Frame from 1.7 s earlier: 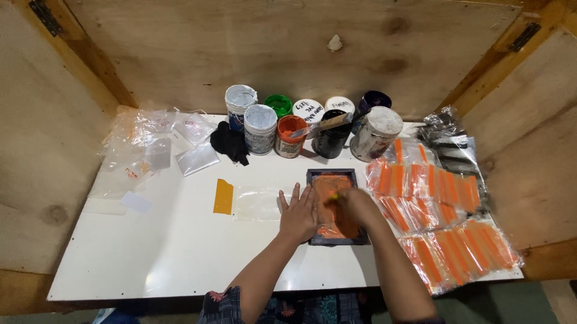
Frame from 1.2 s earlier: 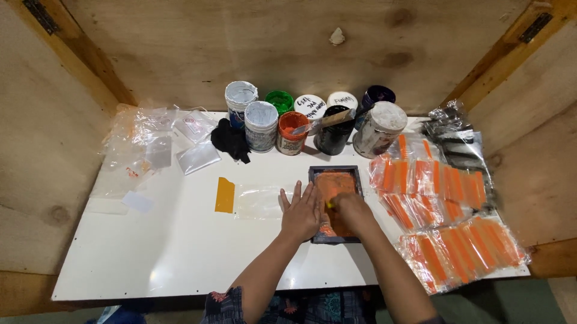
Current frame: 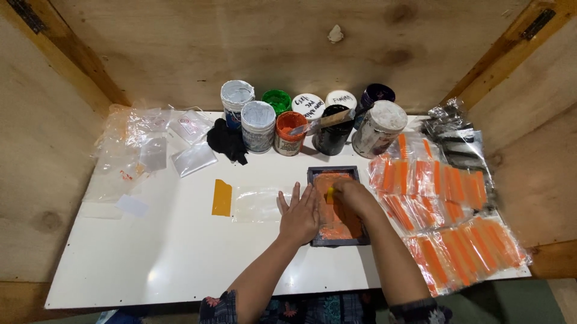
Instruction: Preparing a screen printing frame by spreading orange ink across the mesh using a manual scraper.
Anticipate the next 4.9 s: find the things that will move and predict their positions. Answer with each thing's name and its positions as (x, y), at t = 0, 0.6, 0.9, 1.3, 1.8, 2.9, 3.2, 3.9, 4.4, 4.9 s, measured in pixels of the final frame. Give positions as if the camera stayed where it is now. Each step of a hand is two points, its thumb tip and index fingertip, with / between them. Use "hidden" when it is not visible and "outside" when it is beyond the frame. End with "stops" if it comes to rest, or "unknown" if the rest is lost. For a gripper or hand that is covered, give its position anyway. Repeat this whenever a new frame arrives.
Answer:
yellow scraper: (331, 191) (327, 184) (332, 219) (335, 184) (331, 208) (328, 173) (329, 196) (345, 236) (349, 239) (349, 239)
left hand: (315, 211)/(315, 191) (315, 210)/(314, 190) (315, 209)/(314, 190) (314, 211)/(314, 191) (314, 210)/(314, 190) (313, 209)/(314, 190) (314, 209)/(314, 190) (304, 204)/(303, 186) (305, 209)/(306, 194) (309, 207)/(304, 193)
right hand: (335, 195)/(332, 192) (334, 185)/(333, 186) (340, 223)/(337, 223) (337, 187)/(340, 188) (334, 218)/(333, 214) (330, 175)/(328, 171) (334, 204)/(333, 198) (353, 238)/(347, 232) (362, 223)/(368, 218) (361, 226)/(366, 219)

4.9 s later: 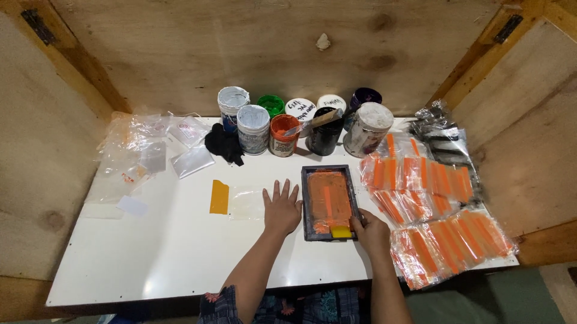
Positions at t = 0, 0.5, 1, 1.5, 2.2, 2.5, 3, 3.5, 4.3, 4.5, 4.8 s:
yellow scraper: (341, 232) (342, 231) (344, 230) (373, 230) (323, 228) (316, 229) (310, 226) stops
dark screen printing frame with orange ink: (330, 202) (329, 200) (329, 200) (354, 195) (311, 197) (306, 198) stops
right hand: (352, 219)/(357, 212) (351, 218)/(355, 212) (352, 217)/(356, 211) (374, 217)/(375, 209) (333, 211)/(335, 205) (329, 214)/(332, 207) (324, 217)/(325, 220) stops

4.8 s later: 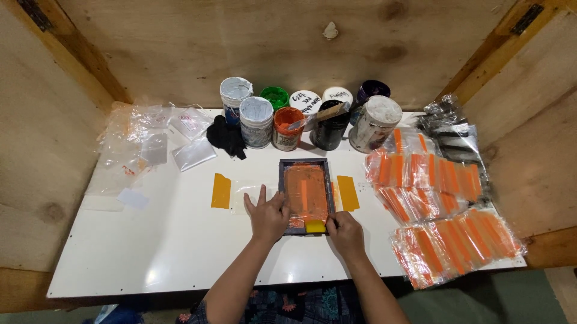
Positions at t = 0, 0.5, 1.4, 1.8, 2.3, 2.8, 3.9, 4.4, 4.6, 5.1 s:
yellow scraper: (315, 227) (315, 227) (305, 216) (304, 181) (304, 218) (294, 212) (299, 188) (306, 169) (299, 189) (307, 173)
left hand: (284, 207)/(284, 195) (273, 200)/(274, 188) (281, 198)/(284, 184) stops
right hand: (330, 218)/(331, 220) (329, 217)/(332, 218) (312, 218)/(311, 222) (303, 183)/(301, 181) (313, 220)/(310, 222) (297, 216)/(291, 213) (306, 195)/(304, 195) (310, 170)/(311, 173) (304, 197)/(305, 197) (311, 172)/(315, 179)

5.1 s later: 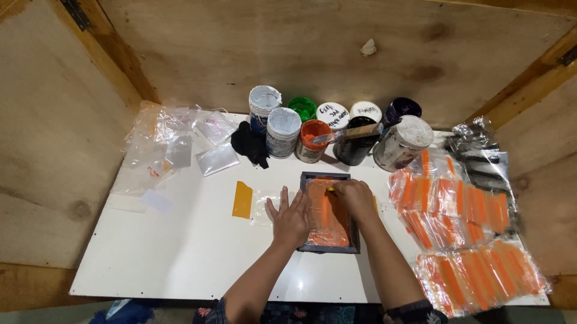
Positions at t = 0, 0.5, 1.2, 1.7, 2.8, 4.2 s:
yellow scraper: (331, 189) (329, 212) (329, 235) (318, 184) (325, 235) (318, 210)
left hand: (303, 212)/(306, 197) (303, 210)/(305, 197) (303, 211)/(305, 197) (303, 210)/(306, 196) (303, 213)/(305, 198) (306, 197)/(307, 183)
right hand: (336, 189)/(339, 196) (336, 214)/(337, 217) (335, 240)/(329, 236) (322, 185)/(321, 182) (336, 240)/(330, 239) (324, 218)/(320, 217)

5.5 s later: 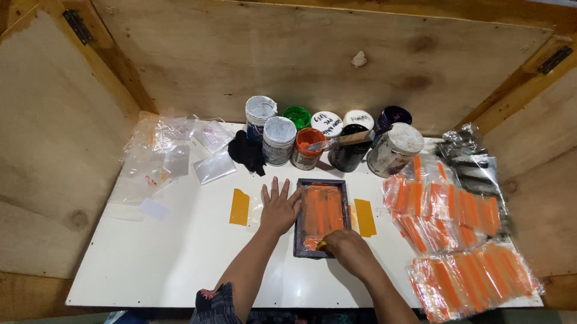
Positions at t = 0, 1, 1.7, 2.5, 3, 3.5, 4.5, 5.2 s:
yellow scraper: (322, 244) (315, 200) (319, 228) (315, 200) (315, 197) (328, 227) (313, 214) (312, 212)
left hand: (302, 200)/(302, 186) (302, 200)/(300, 186) (299, 227)/(300, 199) stops
right hand: (326, 247)/(327, 250) (320, 202)/(319, 204) (326, 232)/(324, 232) (319, 203)/(318, 200) (320, 197)/(318, 198) (333, 229)/(330, 232) (317, 226)/(318, 224) (314, 224)/(316, 221)

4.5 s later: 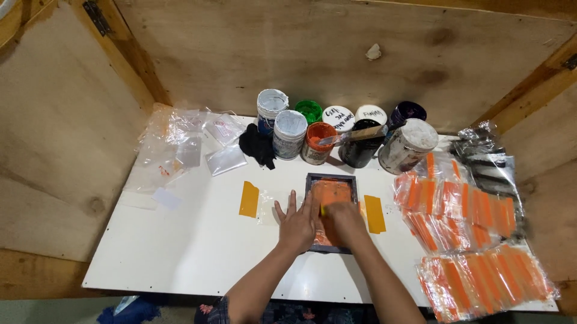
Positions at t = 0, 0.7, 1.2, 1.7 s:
yellow scraper: (323, 210) (322, 207) (337, 246) (342, 246)
left hand: (309, 219)/(310, 193) (308, 218)/(309, 194) (300, 214)/(299, 193) (292, 217)/(285, 199)
right hand: (326, 221)/(327, 219) (324, 219)/(326, 216) (342, 255)/(338, 240) (353, 238)/(363, 231)

